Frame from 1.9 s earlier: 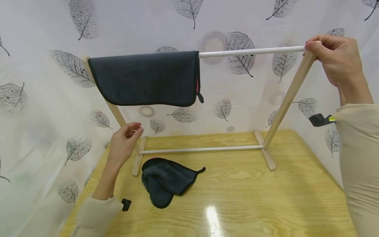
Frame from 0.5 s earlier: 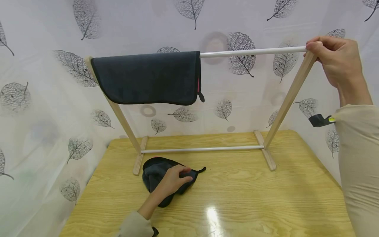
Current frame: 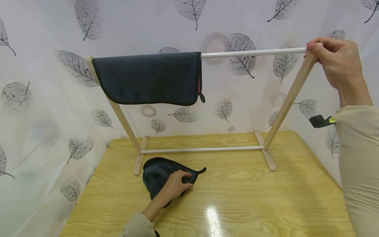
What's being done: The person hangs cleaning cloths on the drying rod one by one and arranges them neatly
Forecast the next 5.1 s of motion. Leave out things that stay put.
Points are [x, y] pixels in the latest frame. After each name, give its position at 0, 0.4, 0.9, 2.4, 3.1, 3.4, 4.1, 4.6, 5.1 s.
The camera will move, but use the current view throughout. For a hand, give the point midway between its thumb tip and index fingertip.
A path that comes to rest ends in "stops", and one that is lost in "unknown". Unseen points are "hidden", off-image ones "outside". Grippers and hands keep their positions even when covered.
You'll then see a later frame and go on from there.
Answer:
pink and dark gray cleaning cloth: [165, 178] [165, 178] [165, 177] [193, 162] [214, 143] [218, 133] [232, 95] [232, 80] [228, 83]
left hand: [193, 182] [192, 182] [192, 177] [194, 128] [211, 108] [218, 96] [235, 44] [236, 30] [228, 35]

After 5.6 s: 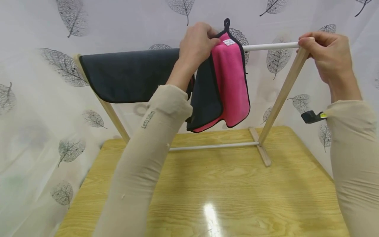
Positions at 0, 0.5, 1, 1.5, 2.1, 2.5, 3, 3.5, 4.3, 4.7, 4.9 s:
pink and dark gray cleaning cloth: [222, 82] [222, 82] [222, 81] [222, 82] [221, 81] [222, 81] [222, 82] [231, 85] [255, 78] [260, 71] [258, 65]
left hand: [219, 36] [219, 38] [219, 39] [219, 42] [218, 40] [218, 42] [217, 42] [217, 43] [214, 42] [213, 36] [209, 31]
right hand: [299, 39] [303, 35] [325, 35] [298, 64] [259, 100] [248, 111] [245, 117] [267, 107] [313, 58] unknown

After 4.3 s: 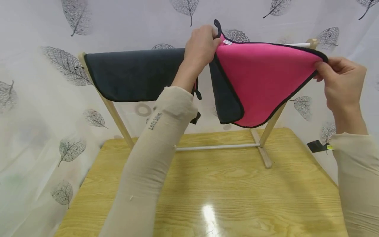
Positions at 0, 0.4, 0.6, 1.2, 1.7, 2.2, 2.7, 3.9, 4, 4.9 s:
pink and dark gray cleaning cloth: [258, 79] [263, 72] [261, 67] [254, 67] [253, 72] [252, 70] [252, 71] [246, 69] stops
left hand: [218, 42] [216, 37] [213, 32] [208, 24] [204, 34] [208, 40] [208, 37] [202, 36] [202, 31] [199, 50]

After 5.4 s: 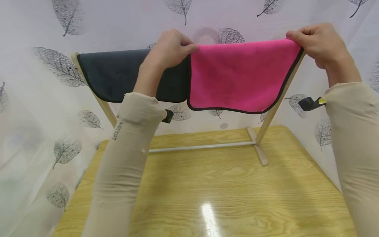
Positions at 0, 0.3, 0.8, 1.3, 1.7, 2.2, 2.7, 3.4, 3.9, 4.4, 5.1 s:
left hand: [198, 49] [198, 49] [198, 48] [198, 49] [199, 49] [197, 46] [195, 45] [194, 38] [197, 49] [196, 40] [196, 45]
right hand: [288, 39] [283, 34] [288, 34] [291, 36] [285, 33] [286, 41] [289, 35] [289, 40] [289, 38] [292, 41] [296, 39]

